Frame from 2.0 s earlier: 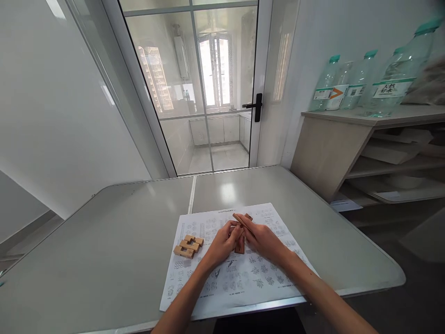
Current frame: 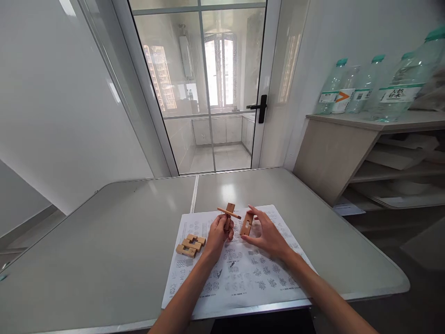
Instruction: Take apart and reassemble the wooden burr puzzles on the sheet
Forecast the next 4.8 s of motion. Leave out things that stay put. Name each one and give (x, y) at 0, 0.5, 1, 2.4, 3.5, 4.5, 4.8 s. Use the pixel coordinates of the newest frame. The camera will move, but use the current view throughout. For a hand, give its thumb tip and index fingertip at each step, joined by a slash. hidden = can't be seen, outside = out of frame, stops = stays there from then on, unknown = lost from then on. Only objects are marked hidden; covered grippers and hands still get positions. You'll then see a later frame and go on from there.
dark flat-slat wooden burr puzzle: (229, 213) (231, 214) (232, 214) (238, 217) (242, 219) (246, 217) (246, 218)
dark slotted wooden puzzle slat: (247, 225) (256, 213) (256, 216) (243, 228) (242, 219) stops
left hand: (229, 213)/(229, 221) (230, 214)/(230, 221) (231, 215)/(231, 221) (237, 218)/(236, 225) (242, 221)/(241, 229) (245, 227)/(246, 221) (243, 227)/(243, 230)
right hand: (244, 236)/(248, 206) (255, 219)/(259, 200) (257, 217)/(252, 211) (251, 229)/(246, 221) (252, 224)/(250, 223) stops

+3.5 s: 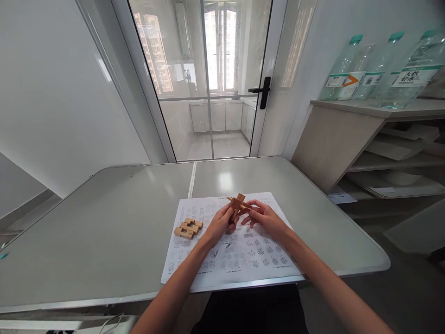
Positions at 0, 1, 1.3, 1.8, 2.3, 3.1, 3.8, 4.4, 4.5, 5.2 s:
dark flat-slat wooden burr puzzle: (237, 204) (242, 203) (241, 203) (240, 205) (246, 197) (265, 191) (271, 194) stops
light chunky wooden burr puzzle: (188, 228) (188, 228) (188, 228) (188, 228) (188, 228) (188, 228) (188, 228) (188, 228) (188, 228) (204, 227)
left hand: (238, 206)/(236, 214) (240, 211)/(241, 206) (238, 212)/(238, 215) (240, 213)/(237, 220) (231, 202)/(229, 214) (232, 207)/(228, 211) (233, 208)/(229, 213) (199, 229)/(189, 216) (197, 229)/(185, 217) (211, 228)/(205, 215)
right hand: (247, 209)/(245, 208) (248, 208)/(248, 206) (248, 208)/(248, 207) (247, 211)/(247, 211) (254, 202)/(251, 207) (264, 194)/(265, 199) (260, 195)/(258, 202) (243, 212)/(245, 218) (241, 218)/(243, 223) (245, 239)/(244, 245)

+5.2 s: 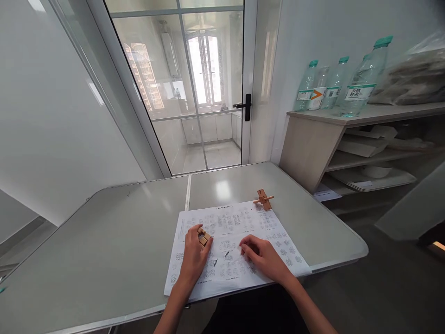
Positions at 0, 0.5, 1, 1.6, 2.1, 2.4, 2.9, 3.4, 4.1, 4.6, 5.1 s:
light chunky wooden burr puzzle: (203, 238) (230, 249) (234, 256) (230, 255) (230, 256) (229, 255) (216, 267) (222, 250) (214, 249) stops
left hand: (210, 238)/(204, 226) (238, 259)/(233, 233) (241, 274)/(234, 238) (227, 269)/(218, 242) (228, 270)/(220, 242) (227, 270)/(220, 242) (223, 270)/(215, 242) (216, 258)/(220, 264) (213, 252)/(215, 244) (215, 254)/(215, 244) (218, 256)/(219, 246)
right hand: (241, 244)/(241, 250) (244, 241)/(243, 245) (244, 244)/(243, 244) (241, 278)/(233, 242) (241, 271)/(236, 239) (238, 275)/(233, 240) (217, 309)/(207, 262) (215, 278)/(213, 242) (229, 242)/(223, 240) (222, 252)/(214, 251) (221, 255)/(222, 253)

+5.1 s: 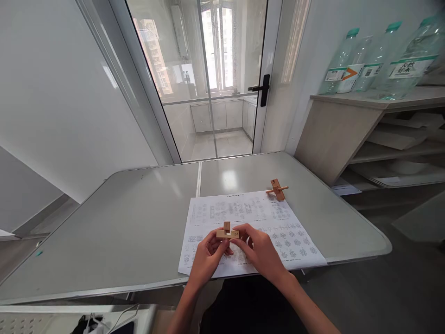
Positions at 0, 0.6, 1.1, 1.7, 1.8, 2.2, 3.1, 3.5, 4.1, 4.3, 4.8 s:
left hand: (230, 239)/(230, 230) (231, 242)/(224, 222) (227, 239)/(227, 228) (224, 236)/(227, 232) (224, 236)/(227, 233) (224, 239)/(227, 235) (234, 250)/(224, 228) (233, 250)/(223, 227) (235, 252)/(225, 230) (235, 253)/(225, 231) (240, 259)/(228, 234)
right hand: (233, 238)/(233, 236) (235, 238)/(232, 234) (234, 238)/(232, 235) (234, 241)/(233, 238) (234, 241)/(233, 238) (234, 242)/(233, 239) (244, 251)/(246, 245) (245, 240)/(243, 244) (238, 242)/(236, 240) (236, 243)/(236, 242) (242, 240)/(239, 247)

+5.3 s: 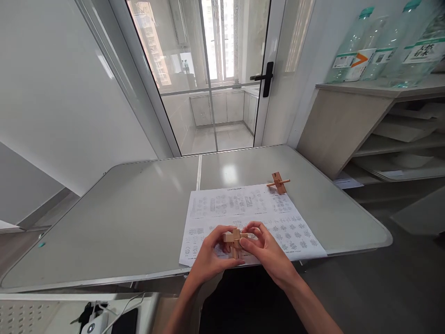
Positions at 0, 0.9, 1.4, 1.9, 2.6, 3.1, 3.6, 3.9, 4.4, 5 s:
light chunky wooden burr puzzle: (234, 241) (234, 242) (242, 229) (278, 196) (284, 200) stops
left hand: (244, 261)/(235, 231) (243, 263)/(235, 231) (239, 252)/(230, 218) (234, 242)/(234, 227) (232, 236)/(234, 231) stops
right hand: (244, 236)/(247, 231) (243, 235)/(242, 249) (250, 224)/(247, 234) (281, 204)/(277, 196) (256, 228)/(255, 230) (261, 224)/(258, 227) stops

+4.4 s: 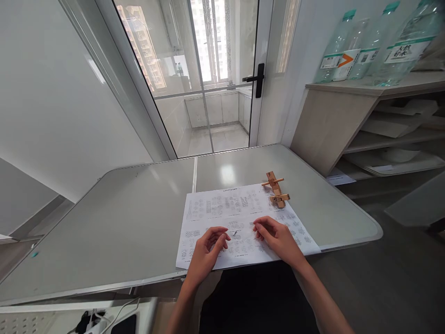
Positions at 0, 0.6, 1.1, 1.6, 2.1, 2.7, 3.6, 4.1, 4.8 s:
dark flat-slat wooden burr puzzle: (273, 182) (273, 182) (273, 182) (273, 182) (273, 182) (273, 182) (240, 202) (222, 240) (222, 242)
left hand: (226, 235)/(229, 232) (226, 235)/(228, 232) (226, 235)/(228, 233) (226, 235)/(228, 232) (226, 235)/(228, 232) (224, 236)/(227, 234) (224, 239)/(222, 227) (237, 262)/(223, 221) (239, 261)/(224, 223)
right hand: (256, 224)/(254, 227) (256, 224)/(254, 227) (256, 224)/(254, 227) (256, 224)/(254, 227) (256, 224)/(254, 226) (285, 178)/(287, 179) (248, 199)/(253, 199) (232, 234)/(235, 235) (232, 235)/(231, 237)

